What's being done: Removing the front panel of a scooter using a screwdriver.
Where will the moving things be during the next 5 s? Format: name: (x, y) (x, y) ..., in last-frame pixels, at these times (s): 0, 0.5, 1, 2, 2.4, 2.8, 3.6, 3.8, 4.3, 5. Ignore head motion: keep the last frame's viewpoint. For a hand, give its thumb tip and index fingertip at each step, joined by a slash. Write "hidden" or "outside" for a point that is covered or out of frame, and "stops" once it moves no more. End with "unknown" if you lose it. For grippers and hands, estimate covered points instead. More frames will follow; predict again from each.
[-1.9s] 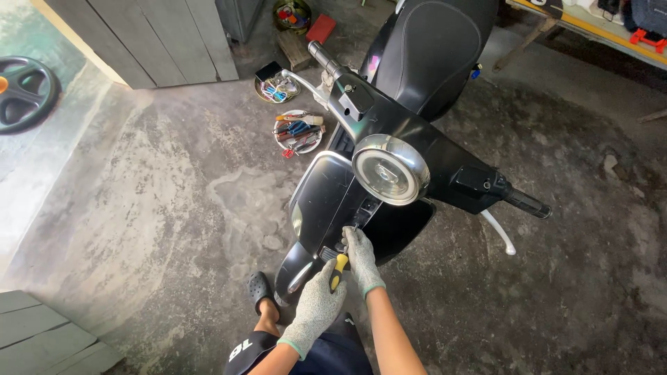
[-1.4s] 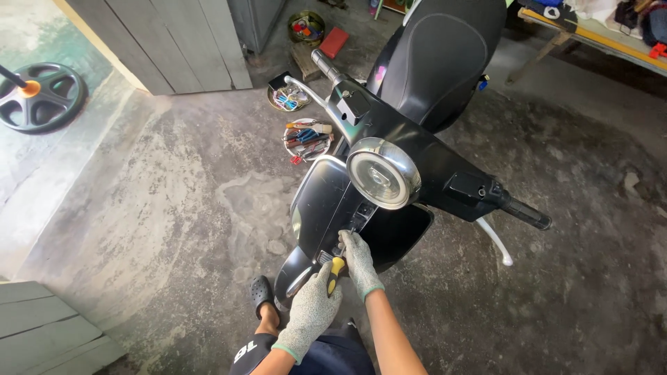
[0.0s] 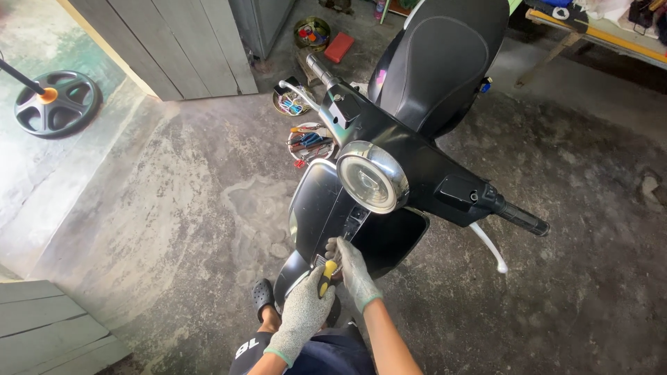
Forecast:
yellow and black screwdriver: (330, 266) (332, 266) (328, 267) (321, 269) stops
left hand: (332, 290)/(323, 267) (331, 285)/(325, 273) (317, 297)/(304, 278) (310, 300)/(301, 286) (315, 304)/(304, 288) (295, 299)/(309, 306) (304, 304)/(306, 302) (297, 304)/(314, 314) (295, 298)/(319, 311) (300, 299)/(311, 305)
right hand: (341, 240)/(331, 243) (338, 265)/(319, 263) (328, 258)/(311, 260) (330, 262)/(319, 265) (330, 266)/(315, 271) (321, 269)/(310, 273) (330, 266)/(313, 270) (323, 271)/(312, 272) (327, 266)/(313, 267) (329, 268)/(315, 267)

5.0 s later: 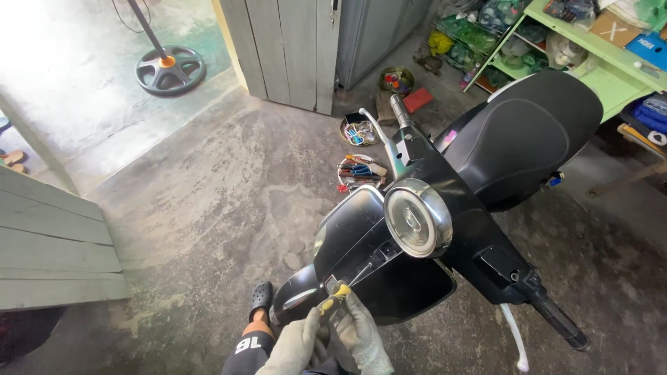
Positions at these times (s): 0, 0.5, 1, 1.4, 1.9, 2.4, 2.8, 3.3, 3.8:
yellow and black screwdriver: (343, 291) (345, 291) (344, 287) (339, 289) (339, 292) (338, 294) (338, 292) (313, 295) (294, 325)
left hand: (316, 313)/(323, 324) (322, 309)/(332, 343) (327, 319)/(328, 309) (324, 328)/(315, 297) (323, 322)/(318, 312) (325, 313)/(328, 309) (320, 301)/(316, 314) (294, 301)/(290, 321) (277, 335)/(282, 337)
right hand: (354, 295)/(340, 289) (354, 292)/(341, 282) (350, 286)/(339, 278) (348, 284)/(341, 281) (351, 279)/(353, 279) (365, 274)/(373, 262) (361, 278)/(373, 265) (355, 282)/(359, 278) (352, 321)/(355, 322)

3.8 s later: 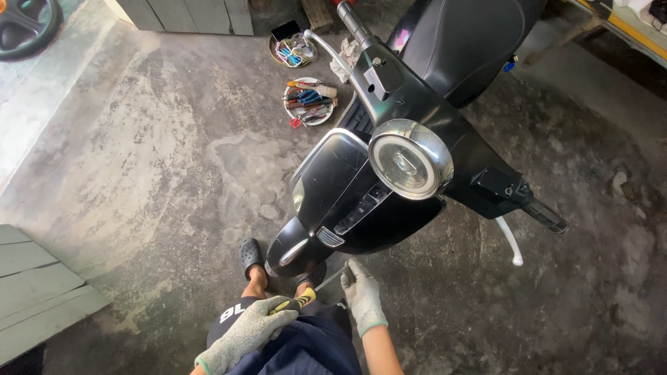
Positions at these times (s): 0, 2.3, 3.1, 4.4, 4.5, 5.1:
yellow and black screwdriver: (307, 296) hidden (370, 268) (383, 254) (388, 267) (371, 329)
black scooter front panel with chrome grille: (357, 211) (357, 211) (360, 217) (354, 228) (355, 235) (327, 262)
left hand: (296, 314)/(299, 310) (335, 197)/(322, 190) (353, 204)/(346, 191) (357, 202)/(350, 206) (358, 206)/(354, 209) (318, 256)/(316, 254)

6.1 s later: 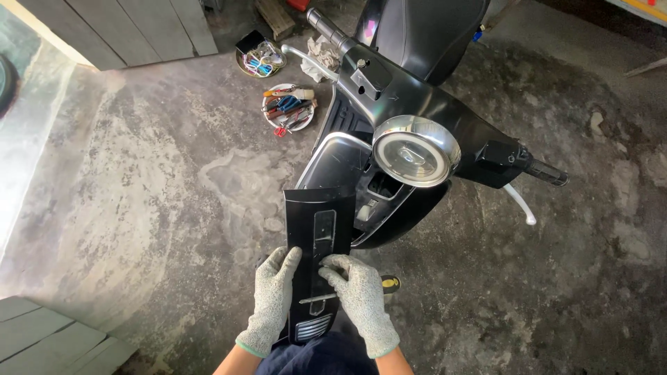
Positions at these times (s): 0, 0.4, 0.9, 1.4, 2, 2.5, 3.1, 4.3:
yellow and black screwdriver: (360, 291) (368, 290) (371, 294) (374, 299) (374, 296) (374, 296) (370, 308) outside
black scooter front panel with chrome grille: (318, 265) (327, 263) (327, 261) (330, 263) (335, 263) (337, 264) (326, 263) outside
left hand: (298, 250)/(305, 252) (305, 250)/(312, 251) (308, 251)/(315, 253) (311, 252)/(316, 253) (313, 253)/(320, 253) (316, 254)/(324, 254) (293, 251)/(304, 246) outside
right hand: (323, 274)/(326, 264) (328, 271)/(333, 267) (337, 271)/(338, 266) (341, 273)/(341, 268) (345, 269)/(347, 265) (342, 270)/(346, 269) (350, 291)/(343, 288) outside

